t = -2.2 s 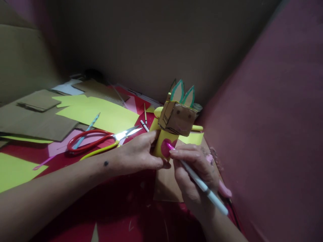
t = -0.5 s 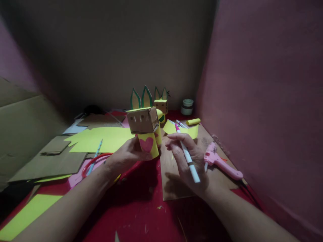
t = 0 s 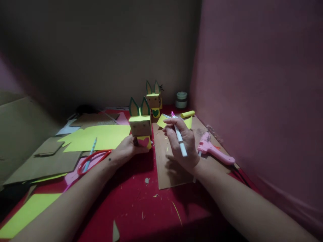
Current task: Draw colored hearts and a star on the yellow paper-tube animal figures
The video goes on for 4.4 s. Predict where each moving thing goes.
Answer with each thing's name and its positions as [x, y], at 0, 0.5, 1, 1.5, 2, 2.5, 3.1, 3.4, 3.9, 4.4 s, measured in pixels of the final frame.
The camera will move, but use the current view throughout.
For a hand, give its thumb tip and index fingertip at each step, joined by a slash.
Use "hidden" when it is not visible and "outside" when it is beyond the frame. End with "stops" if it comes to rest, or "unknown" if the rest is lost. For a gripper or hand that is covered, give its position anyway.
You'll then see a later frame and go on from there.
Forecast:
yellow paper-tube animal with pink heart: [142, 126] [148, 129] [147, 127] [164, 131] [164, 130] [165, 133] stops
white marker with pink tip: [179, 136] [176, 137] [176, 136] [200, 121] [198, 121] [260, 158] [194, 204] [188, 208] [184, 206] [181, 202]
white cap of pink marker: hidden hidden hidden hidden hidden [129, 154] [142, 190] [144, 192] [141, 192] [147, 191]
left hand: [154, 149]/[153, 142] [152, 151]/[152, 145] [155, 149]/[152, 144] [172, 153]/[169, 144] [171, 156]/[168, 144] [141, 155]/[140, 149] [149, 193]/[149, 181] [146, 194]/[149, 177] [147, 189]/[145, 177] [151, 190]/[151, 179]
right hand: [168, 128]/[163, 125] [162, 131]/[160, 127] [161, 133]/[160, 125] [184, 113]/[185, 105] [181, 115]/[182, 107] [233, 128]/[220, 121] [169, 198]/[172, 192] [166, 203]/[169, 198] [165, 200]/[168, 196] [165, 197]/[166, 195]

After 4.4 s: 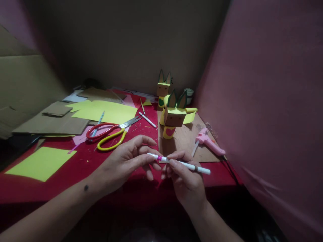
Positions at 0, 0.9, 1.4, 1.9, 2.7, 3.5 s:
white marker with pink tip: [183, 165] [201, 132] [186, 124] [185, 126] [183, 131] [183, 131]
white marker with green tip: [148, 120] [148, 120] [148, 120] [148, 120] [147, 120] [212, 144]
white cap of pink marker: [153, 156] [184, 149] [185, 139] stops
left hand: [158, 154]/[157, 147] [158, 146]/[157, 141] [157, 133]/[154, 136] [136, 110]/[138, 113] [144, 115]/[145, 119] [153, 142]/[155, 140]
right hand: [170, 159]/[169, 160] [189, 128]/[192, 140] [181, 112]/[182, 108] unknown

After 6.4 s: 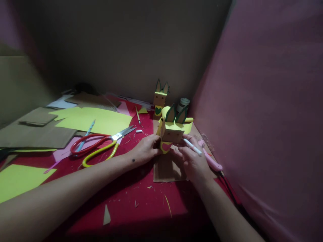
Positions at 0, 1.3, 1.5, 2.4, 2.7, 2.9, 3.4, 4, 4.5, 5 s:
yellow paper-tube animal with pink heart: [170, 131] [167, 126] [166, 125] [162, 128] [161, 128] [162, 128] [161, 127] [161, 126] [161, 128] [160, 125]
white marker with green tip: [191, 146] [193, 142] [193, 139] [219, 144] [211, 161] [193, 150] [188, 152] [177, 159] [181, 160] [182, 160]
left hand: [167, 150]/[168, 145] [158, 143]/[160, 133] [156, 145]/[157, 135] [161, 149]/[158, 137] [161, 147]/[158, 136] [161, 146]/[159, 134] [155, 138]/[153, 120] [155, 136]/[151, 119] [156, 141]/[148, 119] [162, 148]/[162, 135]
right hand: [177, 147]/[181, 134] [176, 143]/[182, 130] [176, 141]/[182, 128] [203, 131]/[209, 130] [190, 144]/[191, 135] [174, 137]/[174, 133] [174, 141]/[172, 135] [166, 149]/[165, 141] [171, 150]/[168, 142] [171, 150]/[171, 143]

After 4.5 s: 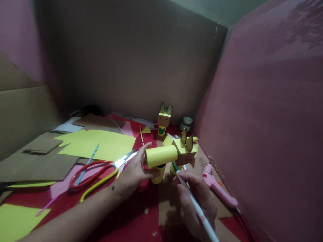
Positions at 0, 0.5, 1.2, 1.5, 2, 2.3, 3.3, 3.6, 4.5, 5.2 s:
yellow paper-tube animal with pink heart: [169, 156] [169, 155] [168, 156] [167, 156] [166, 157] [166, 157] [166, 158] [168, 159] [177, 164] [168, 160]
white marker with green tip: [194, 202] [194, 198] [193, 196] [197, 191] [205, 191] [218, 189] [195, 161] [197, 158] [196, 155] [197, 152]
left hand: [163, 171]/[154, 144] [170, 180]/[169, 161] [170, 176]/[166, 163] [170, 176]/[165, 163] [169, 177]/[163, 163] [166, 178]/[161, 165] [165, 179]/[163, 165] [167, 187]/[167, 170] [177, 192]/[177, 174] [174, 187]/[172, 176]
right hand: [181, 186]/[178, 176] [180, 184]/[179, 175] [180, 182]/[178, 174] [184, 176]/[181, 173] [187, 173]/[185, 170] [203, 168]/[199, 164] [176, 161]/[192, 146] [179, 160]/[192, 143] [185, 161]/[188, 141] [187, 156]/[189, 140]

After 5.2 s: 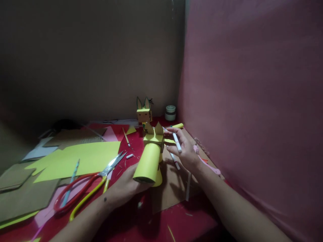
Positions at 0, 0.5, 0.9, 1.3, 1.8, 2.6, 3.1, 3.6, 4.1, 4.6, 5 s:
yellow paper-tube animal with pink heart: [151, 156] [152, 157] [157, 158] [159, 158] [159, 157] [160, 159] [163, 162] [161, 162] [157, 160] stops
white marker with green tip: [177, 141] [199, 165] [188, 163] [187, 157] [188, 145] [185, 141] [190, 143] [193, 146] [190, 147] [189, 145] [187, 147]
left hand: [158, 179]/[159, 168] [159, 178]/[159, 165] [166, 181]/[164, 164] [168, 182]/[167, 165] [167, 181]/[166, 165] [166, 179]/[164, 157] [167, 179]/[168, 161] [150, 174]/[157, 163] [155, 158]/[151, 164] [156, 154]/[157, 155] [154, 152]/[163, 152]
right hand: [167, 147]/[168, 131] [182, 150]/[171, 149] [167, 156]/[169, 155] [165, 152]/[166, 155] [167, 142]/[168, 150] [166, 144]/[166, 151] [168, 148]/[167, 151] [169, 147]/[167, 149] [167, 149]/[165, 151] [167, 148]/[166, 150] [165, 150]/[162, 153]

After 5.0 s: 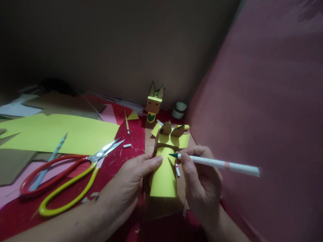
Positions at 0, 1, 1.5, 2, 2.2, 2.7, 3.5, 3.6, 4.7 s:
yellow paper-tube animal with pink heart: [165, 162] [151, 154] [144, 150] [153, 156] [163, 158] [166, 160] stops
white marker with green tip: [216, 163] [191, 154] [190, 158] [204, 157] [233, 166] [224, 183] [214, 175] [218, 180] [205, 180]
right hand: [183, 157]/[178, 159] [169, 162]/[177, 134] [165, 159]/[175, 139] [183, 147]/[191, 136] [217, 141]/[212, 138] [192, 165]/[196, 166] [182, 161]/[186, 167] [183, 163]/[187, 171] [177, 161]/[177, 165]

